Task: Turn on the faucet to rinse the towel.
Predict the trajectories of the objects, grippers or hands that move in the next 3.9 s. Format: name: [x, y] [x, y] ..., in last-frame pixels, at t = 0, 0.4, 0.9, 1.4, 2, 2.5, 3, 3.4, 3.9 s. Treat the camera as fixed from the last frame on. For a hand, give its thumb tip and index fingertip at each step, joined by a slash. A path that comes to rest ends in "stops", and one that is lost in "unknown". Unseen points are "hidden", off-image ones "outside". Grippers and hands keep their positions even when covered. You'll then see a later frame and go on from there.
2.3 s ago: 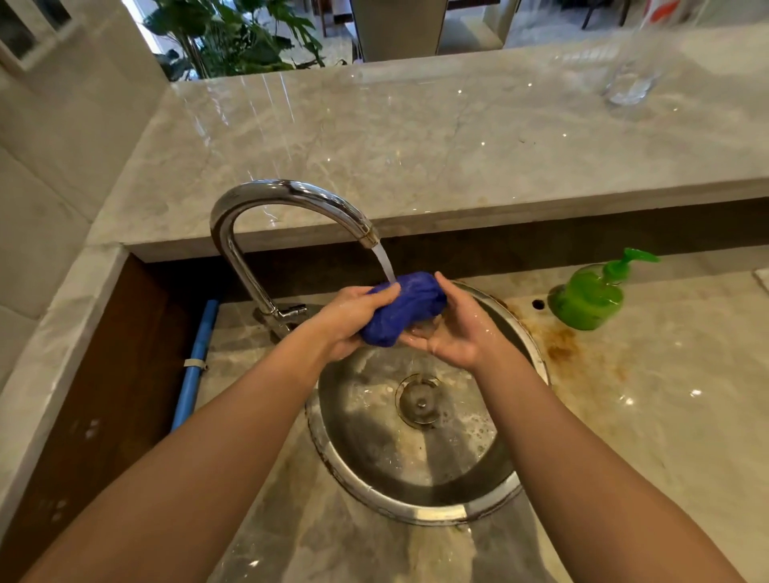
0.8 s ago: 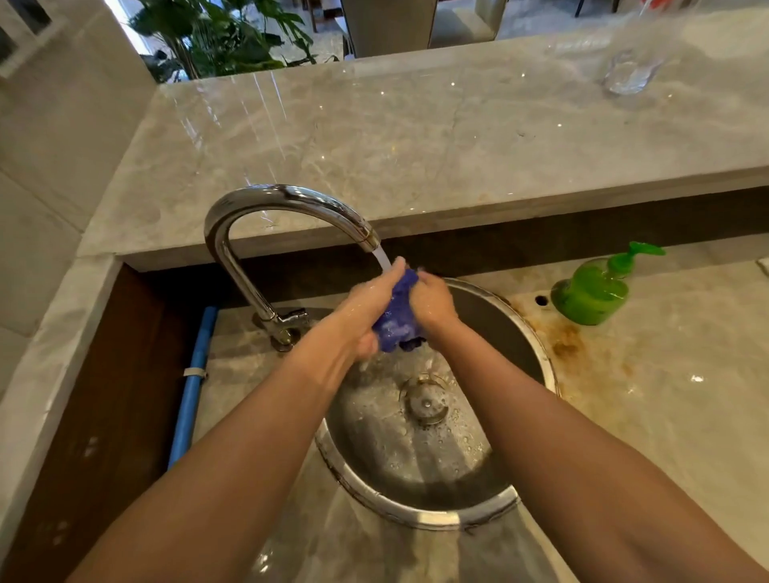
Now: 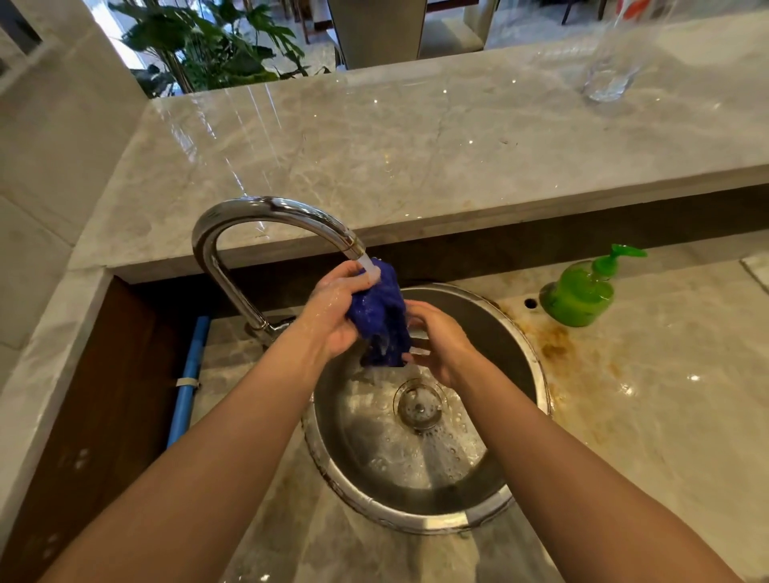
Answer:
blue towel: [381, 313] [379, 321] [373, 330] [383, 344] [389, 314] [388, 309] [394, 327] [376, 281] [379, 304]
left hand: [380, 279]/[383, 264] [385, 297]/[381, 272] [361, 297]/[357, 278] [365, 296]/[356, 281] [392, 271]/[402, 284] [359, 263]/[368, 279] [382, 255]/[402, 274] [367, 268]/[383, 272] [346, 265]/[366, 268]
right hand: [403, 309]/[392, 304] [388, 302]/[385, 290] [405, 299]/[398, 292] [407, 301]/[397, 293] [400, 270]/[387, 258] [415, 313]/[396, 328] [387, 260]/[368, 285] [377, 269]/[367, 292] [391, 277]/[389, 288]

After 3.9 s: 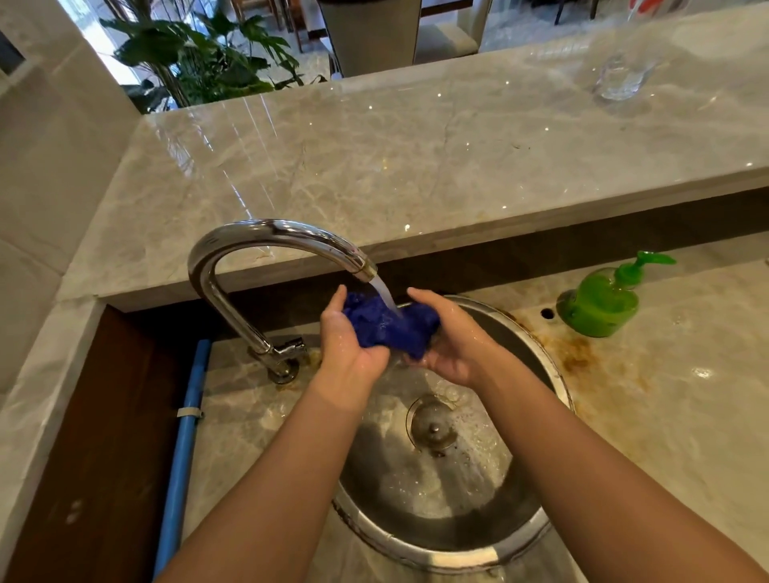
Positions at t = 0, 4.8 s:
blue towel: [390, 325] [375, 310]
right hand: [403, 296]/[401, 306] [358, 286]/[367, 321]

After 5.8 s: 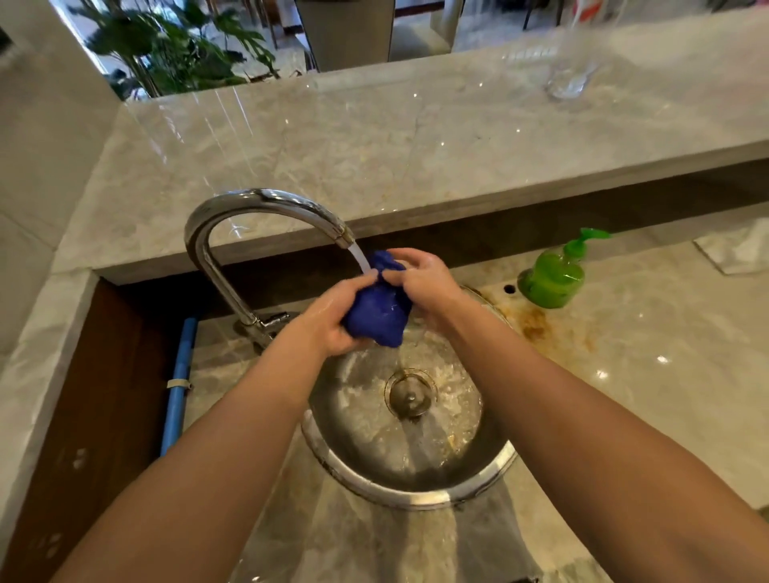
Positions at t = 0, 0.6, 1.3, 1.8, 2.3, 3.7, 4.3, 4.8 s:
blue towel: [380, 307] [373, 291] [374, 271] [368, 293] [356, 280] [375, 275] [378, 290] [387, 295]
left hand: [382, 279]/[388, 289] [362, 263]/[364, 261] [344, 251]/[369, 278] [338, 262]/[351, 270] [347, 255]/[373, 262] [356, 252]/[383, 279] [375, 264]/[371, 276] [388, 323]/[389, 316]
right hand: [384, 273]/[384, 252] [369, 254]/[358, 266] [380, 259]/[368, 271] [376, 271]/[363, 282] [336, 261]/[338, 292] [368, 262]/[356, 273] [381, 257]/[355, 272] [392, 267]/[354, 284]

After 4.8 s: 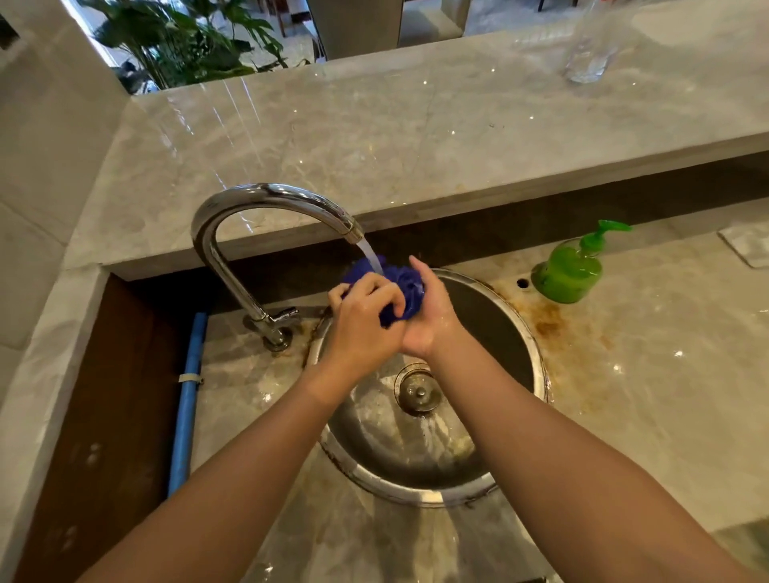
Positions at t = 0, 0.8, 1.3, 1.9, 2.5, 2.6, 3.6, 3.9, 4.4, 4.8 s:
blue towel: [396, 291] [399, 302] [400, 299] [393, 288] [386, 287] [382, 285] [379, 299] [384, 307] [377, 305] [378, 303]
left hand: [398, 320]/[399, 312] [369, 272]/[384, 266] [338, 265]/[343, 267] [381, 246]/[409, 275] [368, 248]/[380, 280] [351, 250]/[362, 271] [374, 268]/[389, 280] [374, 260]/[396, 276] [316, 304]/[313, 293] [305, 334]/[310, 325]
right hand: [402, 262]/[363, 279] [405, 263]/[383, 281] [410, 259]/[391, 266] [381, 244]/[379, 275] [388, 256]/[367, 274] [393, 260]/[381, 270] [389, 249]/[370, 272] [387, 261]/[392, 274] [379, 273]/[358, 289] [381, 273]/[365, 284]

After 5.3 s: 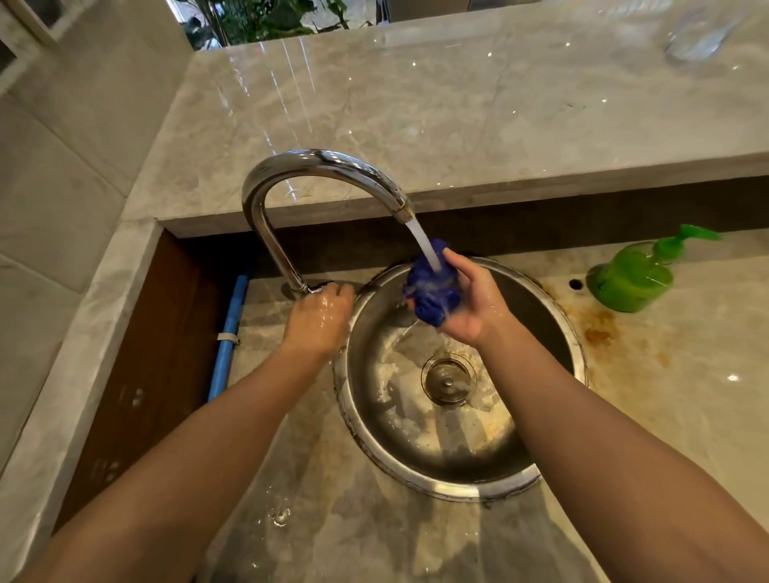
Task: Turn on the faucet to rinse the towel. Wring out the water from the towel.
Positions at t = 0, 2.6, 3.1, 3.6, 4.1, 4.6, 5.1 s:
blue towel: [434, 285] [494, 326] [448, 340] [444, 317] [453, 361] [488, 397] [461, 317]
right hand: [434, 256]/[425, 255] [479, 254]/[469, 267] [426, 311]/[415, 317] [437, 280]/[413, 263] [442, 355]/[454, 333] [471, 407]/[479, 398] [460, 304]/[434, 285]

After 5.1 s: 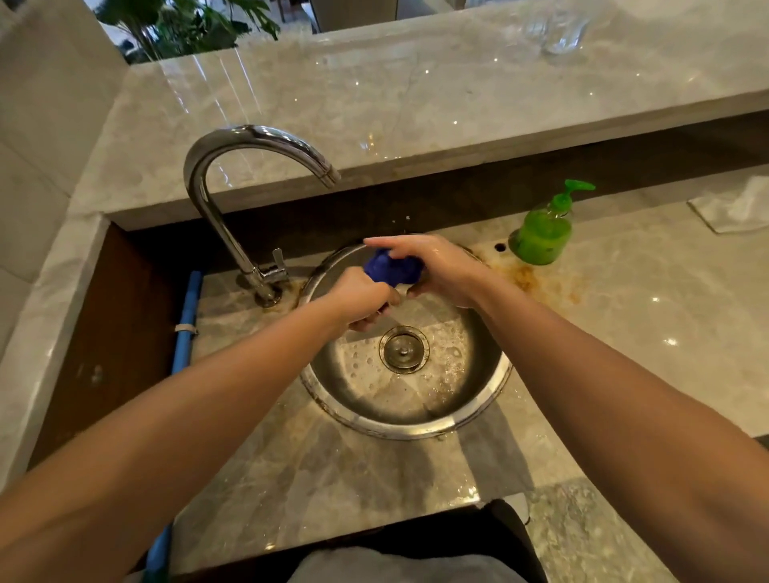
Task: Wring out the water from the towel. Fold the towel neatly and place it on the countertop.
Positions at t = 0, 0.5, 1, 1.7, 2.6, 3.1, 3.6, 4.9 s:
blue towel: [393, 268] [378, 284] [385, 290] hidden [536, 294] [617, 315] [688, 310] [681, 349]
left hand: [396, 300]/[390, 297] [410, 300]/[418, 286] [391, 320]/[383, 315] [406, 320]/[397, 327] [524, 273]/[522, 262] [635, 225]/[648, 217] [690, 192]/[696, 188] [588, 375]/[593, 363]
right hand: [388, 253]/[366, 243] [346, 229]/[335, 239] [394, 238]/[391, 259] [427, 282]/[414, 275] [577, 283]/[547, 242] [624, 313]/[604, 295] [709, 317]/[714, 310] outside

